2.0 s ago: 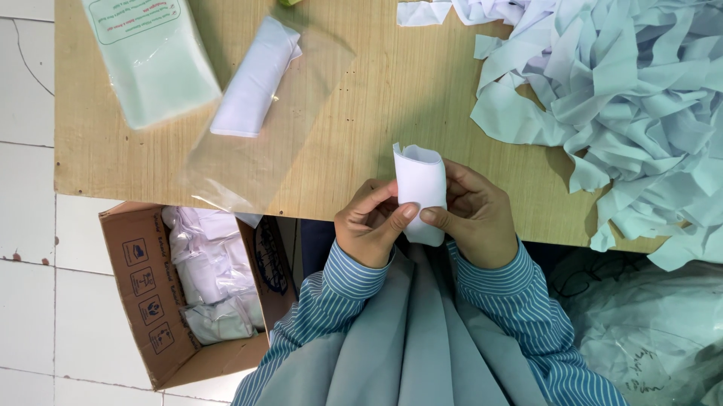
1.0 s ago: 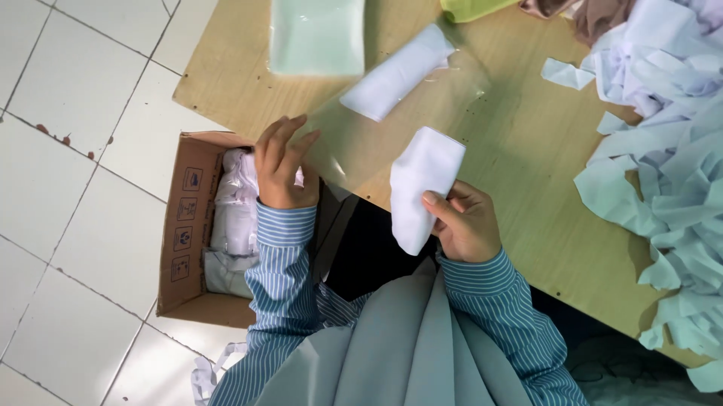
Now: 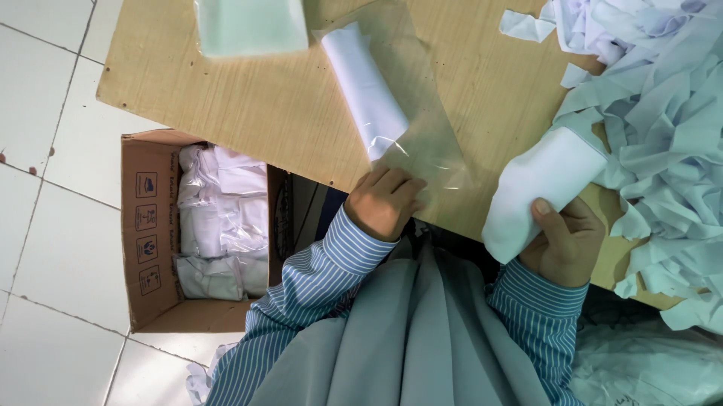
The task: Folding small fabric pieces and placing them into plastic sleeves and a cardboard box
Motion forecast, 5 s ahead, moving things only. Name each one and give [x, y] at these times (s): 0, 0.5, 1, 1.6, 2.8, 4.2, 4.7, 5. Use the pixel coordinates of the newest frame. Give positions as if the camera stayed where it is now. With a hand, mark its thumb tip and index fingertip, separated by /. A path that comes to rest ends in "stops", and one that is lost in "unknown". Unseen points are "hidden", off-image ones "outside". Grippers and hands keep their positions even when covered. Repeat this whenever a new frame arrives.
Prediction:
folded white fabric piece: [542, 189] [499, 197] [501, 185] [447, 185] [461, 163] [447, 138] [436, 136] [440, 140]
rolled white fabric piece: [364, 89] [368, 90] [370, 92] [367, 85] [375, 90] [359, 106] [363, 118] [368, 117]
clear plastic sleeve: [392, 99] [403, 98] [403, 98] [404, 88] [409, 95] [399, 113] [402, 123] [406, 127]
left hand: [418, 202]/[419, 185] [444, 183]/[434, 177] [438, 175]/[435, 170] [426, 175]/[432, 160] [445, 193]/[458, 183] [425, 141]/[416, 114] [419, 155]/[413, 134] [420, 160]/[407, 139]
right hand: [537, 204]/[537, 192] [495, 212]/[506, 195] [498, 198]/[509, 190] [460, 203]/[457, 182] [460, 193]/[467, 182] [465, 171]/[469, 163] [461, 171]/[458, 145] [452, 173]/[464, 152]

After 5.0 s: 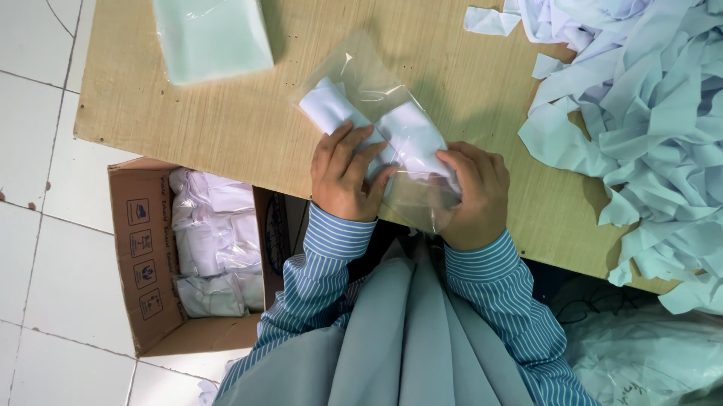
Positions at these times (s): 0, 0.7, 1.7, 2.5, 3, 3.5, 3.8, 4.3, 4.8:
folded white fabric piece: [416, 141] [421, 147] [420, 135] [405, 112] [410, 115] [414, 107] [408, 112] [411, 113] [415, 117]
rolled white fabric piece: [343, 124] [357, 123] [369, 126] [366, 125] [371, 133] [374, 132] [372, 133] [372, 138] [376, 144]
clear plastic sleeve: [382, 131] [390, 139] [400, 150] [394, 136] [397, 143] [402, 140] [403, 152] [415, 166] [420, 167]
left hand: [398, 163]/[382, 143] [409, 178]/[393, 148] [414, 192]/[409, 156] [413, 201]/[416, 163] [414, 204]/[417, 161] [418, 206]/[420, 155] [422, 209]/[424, 151] [429, 204]/[429, 160] [421, 232]/[424, 177]
right hand: [432, 173]/[441, 151] [420, 184]/[432, 162] [423, 180]/[436, 177] [422, 155]/[425, 142] [419, 162]/[418, 149] [421, 156]/[420, 144] [436, 182]/[427, 161] [492, 230]/[489, 234] [503, 217]/[508, 195]

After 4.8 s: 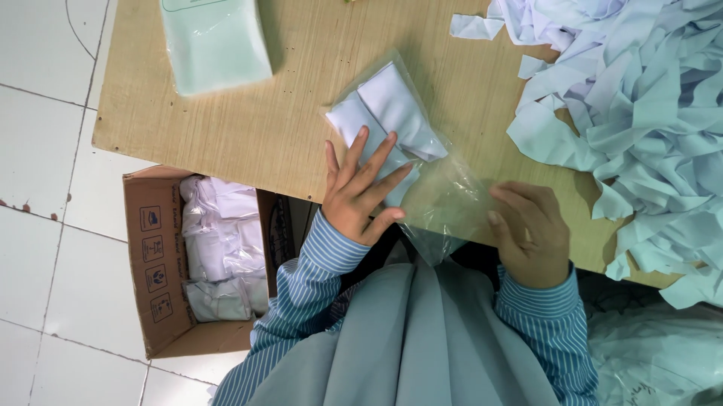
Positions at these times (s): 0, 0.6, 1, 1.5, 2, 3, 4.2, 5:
folded white fabric piece: [400, 111] [419, 121] [429, 129] [441, 155] [446, 175] [452, 164] [476, 198] [455, 224]
rolled white fabric piece: [364, 138] [381, 140] [390, 147] [399, 160] [405, 179] [410, 173] [429, 188] [410, 188]
clear plastic sleeve: [407, 158] [414, 165] [416, 169] [420, 194] [429, 212] [435, 211] [454, 192] [435, 201]
left hand: [409, 220]/[411, 169] [415, 271]/[425, 195] [418, 233]/[425, 211] [400, 242]/[416, 219] [395, 240]/[411, 238] [376, 231]/[407, 204] [402, 223]/[405, 198] [415, 230]/[406, 199]
right hand: [492, 206]/[495, 185] [471, 238]/[482, 208] [422, 212]/[426, 171] [439, 306]/[441, 207] [455, 251]/[450, 244] [504, 228]/[480, 207] [478, 232]/[469, 221] [425, 264]/[414, 266]

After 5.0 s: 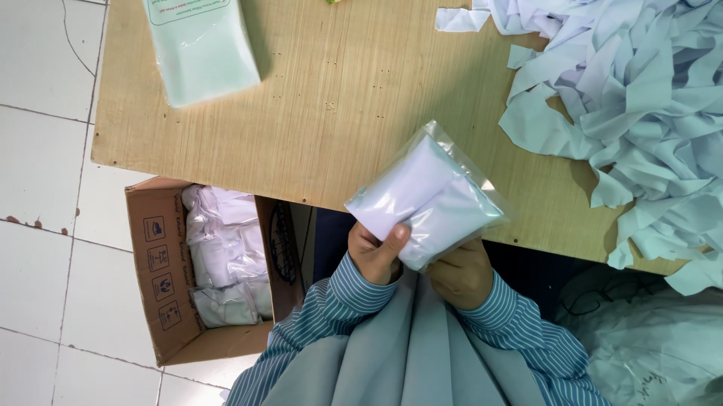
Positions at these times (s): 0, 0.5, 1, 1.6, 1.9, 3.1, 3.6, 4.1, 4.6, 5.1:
folded white fabric piece: [447, 221] [448, 267] [422, 250] [236, 278] [201, 307] [249, 311] [253, 314] [253, 314] [253, 314] hidden
rolled white fabric piece: [400, 187] [433, 229] [424, 201] [227, 247] [197, 279] [245, 288] [243, 292] [243, 292] [243, 292] hidden
clear plastic sleeve: [426, 198] [439, 239] [420, 220] [221, 264] [192, 296] [240, 301] [245, 303] [245, 303] [245, 303] hidden
left hand: [406, 229]/[396, 199] [416, 247]/[418, 241] [369, 262]/[392, 214] [244, 282]/[237, 267] [205, 313]/[178, 309] [280, 296]/[280, 311] [299, 287]/[285, 294] [278, 258]/[263, 243] [383, 229]/[390, 212] [479, 146]/[479, 128]
right hand: [419, 263]/[408, 265] [553, 251]/[486, 181] [464, 218]/[490, 204] [251, 270]/[244, 245] [218, 283]/[187, 252] [254, 276]/[254, 274] [223, 276]/[206, 281] [364, 201]/[365, 197] [511, 178]/[499, 174] [547, 151]/[538, 140]

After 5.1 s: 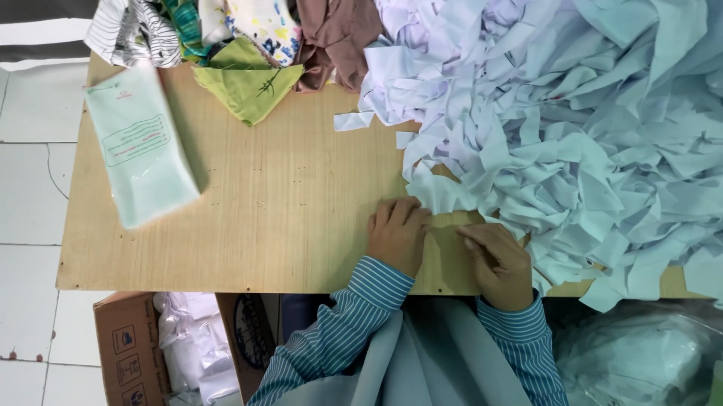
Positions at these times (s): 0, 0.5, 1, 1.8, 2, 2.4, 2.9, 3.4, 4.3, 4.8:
narrow white fabric strip: hidden hidden [487, 90] [493, 77] [516, 83] [515, 121] [470, 124] [470, 124] hidden hidden
pointed white fabric strip: hidden hidden hidden hidden hidden hidden [482, 82] [558, 73] hidden hidden
wide tapered white fabric piece: hidden hidden hidden hidden hidden hidden hidden hidden [485, 131] [497, 143]
left hand: [426, 227]/[426, 213] [458, 168]/[461, 162] [471, 89]/[467, 61] [481, 64]/[480, 67] [497, 80]/[481, 83] [467, 99]/[459, 86] [442, 84]/[440, 87] [483, 113]/[489, 91] [466, 138]/[465, 125] [459, 165]/[487, 126]
right hand: [467, 235]/[459, 226] [503, 193]/[489, 184] [501, 113]/[493, 103] [504, 86]/[506, 81] [544, 81]/[545, 78] [558, 122]/[600, 97] [497, 106]/[496, 102] [590, 112]/[584, 123] [500, 149]/[498, 134] [531, 139]/[523, 152]

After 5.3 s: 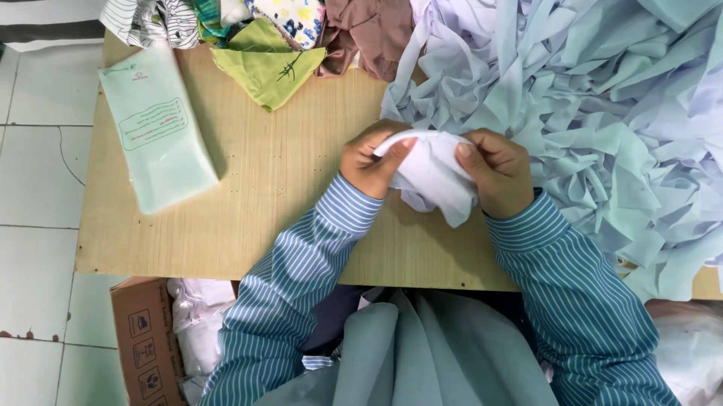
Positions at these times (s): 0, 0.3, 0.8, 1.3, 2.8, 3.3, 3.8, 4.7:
wide tapered white fabric piece: [432, 169] [351, 215] [376, 179] [374, 202] [363, 229] [359, 233] [370, 228] [370, 228]
left hand: [409, 135]/[414, 149] [278, 186]/[292, 207] [311, 198]/[305, 185] [290, 197]/[286, 193] [281, 222]/[269, 224] [278, 231]/[264, 218] [354, 212]/[348, 199] [492, 196]/[478, 197]
right hand: [459, 139]/[453, 153] [398, 239]/[420, 239] [423, 152]/[427, 152] [440, 180]/[446, 167] [436, 254]/[418, 237] [412, 270]/[401, 239] [425, 257]/[418, 235] [534, 225]/[528, 213]

